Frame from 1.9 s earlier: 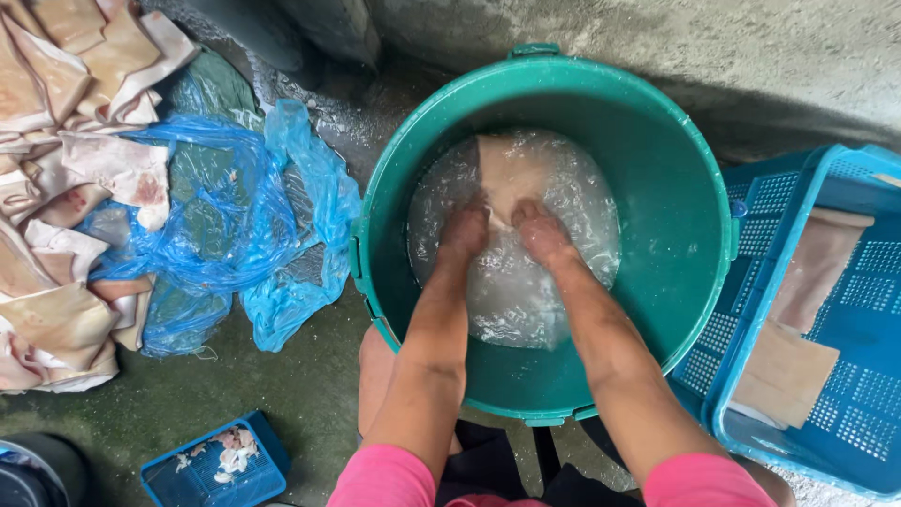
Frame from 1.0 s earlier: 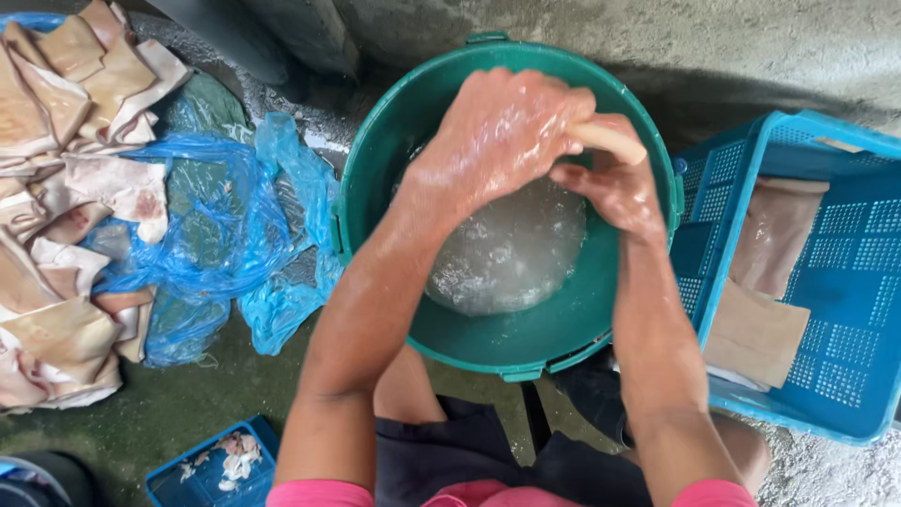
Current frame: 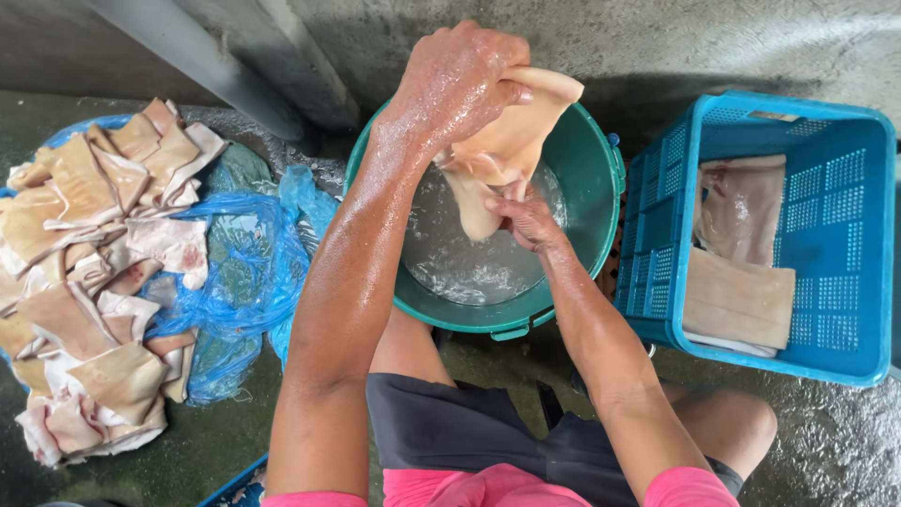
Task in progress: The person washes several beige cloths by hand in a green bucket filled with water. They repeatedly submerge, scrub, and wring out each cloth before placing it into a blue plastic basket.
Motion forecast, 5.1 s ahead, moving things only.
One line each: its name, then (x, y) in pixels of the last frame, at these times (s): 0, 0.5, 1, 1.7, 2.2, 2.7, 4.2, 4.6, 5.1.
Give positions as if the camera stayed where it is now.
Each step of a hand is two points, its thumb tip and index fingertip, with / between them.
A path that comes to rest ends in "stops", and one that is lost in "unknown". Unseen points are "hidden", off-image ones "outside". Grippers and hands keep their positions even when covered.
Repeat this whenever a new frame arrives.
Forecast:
beige cloth-like skin sheet: (504, 145) (506, 149) (526, 145) (782, 177) (722, 210) (701, 211) (737, 187) stops
left hand: (525, 92)/(502, 77) (536, 87)/(511, 73) (568, 79)/(546, 66) (843, 113)/(839, 98) (756, 166)/(756, 149) (691, 234)/(719, 208) (436, 169)/(409, 113) (429, 221)/(403, 207) (453, 235)/(450, 240)
right hand: (490, 202)/(493, 167) (492, 198)/(492, 171) (504, 192)/(508, 165) (726, 215)/(733, 204) (713, 252)/(722, 250) (682, 265)/(706, 258) (451, 159)/(466, 106) (486, 193)/(518, 162) (464, 237)/(481, 234)

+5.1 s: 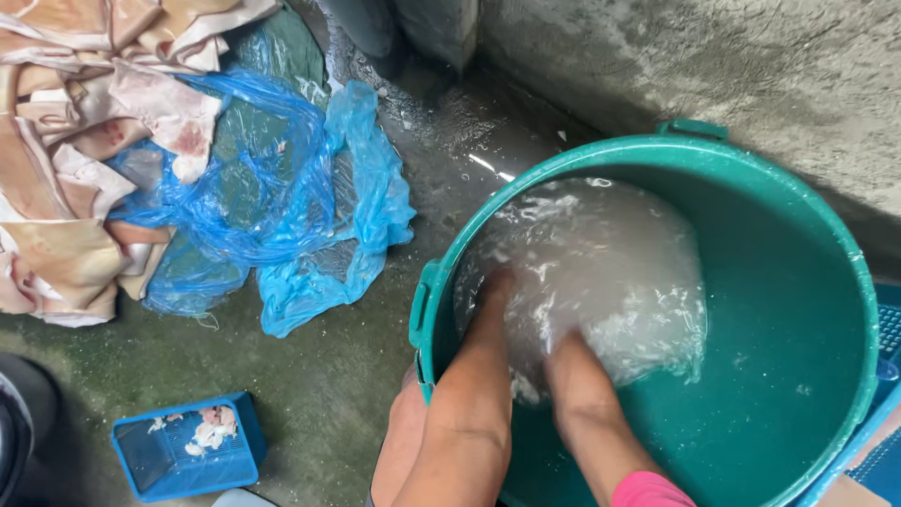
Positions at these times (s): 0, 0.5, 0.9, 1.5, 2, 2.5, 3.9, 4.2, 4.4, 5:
beige cloth-like skin sheet: hidden (587, 288) (673, 285) (700, 265) (670, 309) (565, 319) (568, 314) (571, 304) (579, 316) (558, 288)
left hand: (528, 265)/(518, 262) (557, 233)/(546, 234) (634, 268)/(634, 262) (664, 274)/(638, 250) (655, 251)/(684, 256) (556, 266)/(535, 260) (525, 250)/(533, 254) (549, 270)/(565, 282) (568, 308)/(556, 311) (535, 267)/(519, 253)
right hand: (535, 266)/(552, 265) (610, 271)/(606, 259) (699, 329)/(692, 288) (715, 320)/(713, 274) (671, 320)/(655, 287) (600, 334)/(592, 336) (527, 267)/(524, 247) (599, 281)/(605, 277) (609, 298)/(611, 300) (567, 249)/(595, 193)

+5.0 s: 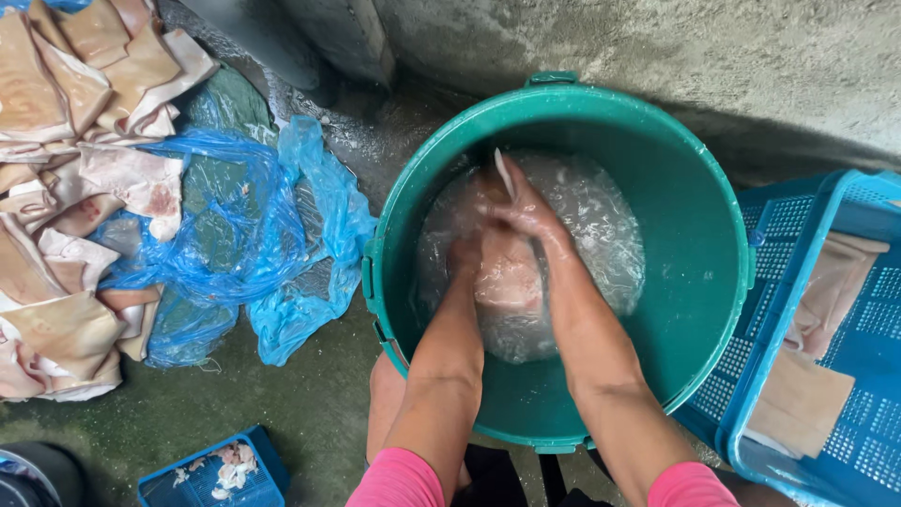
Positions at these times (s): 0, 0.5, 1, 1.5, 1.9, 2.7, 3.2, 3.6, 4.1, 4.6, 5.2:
beige cloth-like skin sheet: (507, 253) (517, 308) (547, 247) (527, 294) (505, 239) (455, 234) (520, 236) (560, 173) (602, 229) (858, 303) outside
left hand: (489, 244)/(474, 236) (494, 306)/(486, 293) (529, 224)/(512, 184) (499, 237)/(506, 250) (466, 236)/(491, 232) (471, 236)/(473, 238) (499, 230)/(489, 222) (549, 195)/(557, 185) (597, 221)/(575, 186) (810, 283)/(818, 257) outside
right hand: (495, 211)/(508, 160) (516, 294)/(523, 294) (569, 242)/(580, 193) (557, 230)/(562, 230) (498, 247)/(500, 228) (446, 243)/(459, 195) (572, 202)/(563, 208) (620, 180)/(640, 149) (631, 252)/(654, 229) outside (823, 368)/(837, 336)

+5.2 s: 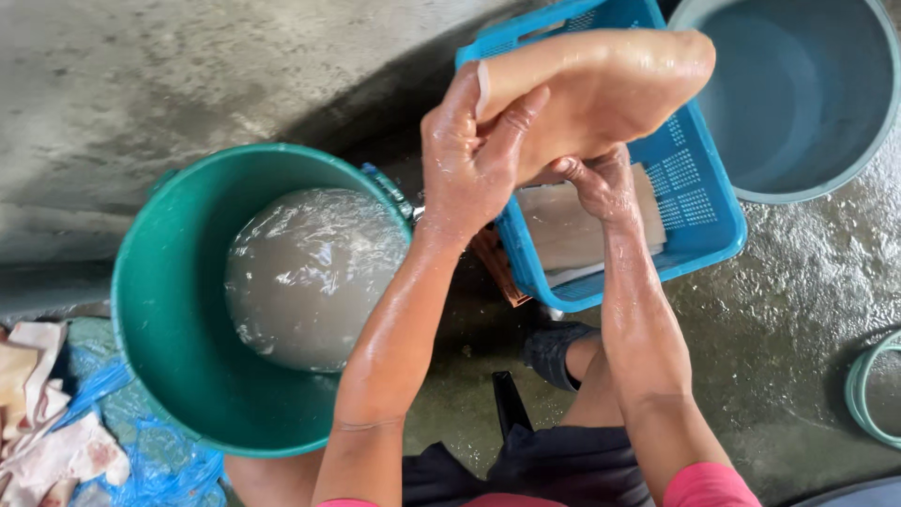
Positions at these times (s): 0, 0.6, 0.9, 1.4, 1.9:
beige cloth-like skin sheet: (591, 99) (563, 94) (544, 128) (524, 120) (541, 112)
left hand: (540, 92)/(525, 78) (534, 64)/(519, 66) (525, 87)/(513, 96) (517, 106)/(497, 98) (522, 164)/(489, 123)
right hand: (555, 166)/(559, 129) (569, 135)/(589, 107) (558, 146)/(573, 132) (549, 160)/(561, 136) (680, 140)/(722, 108)

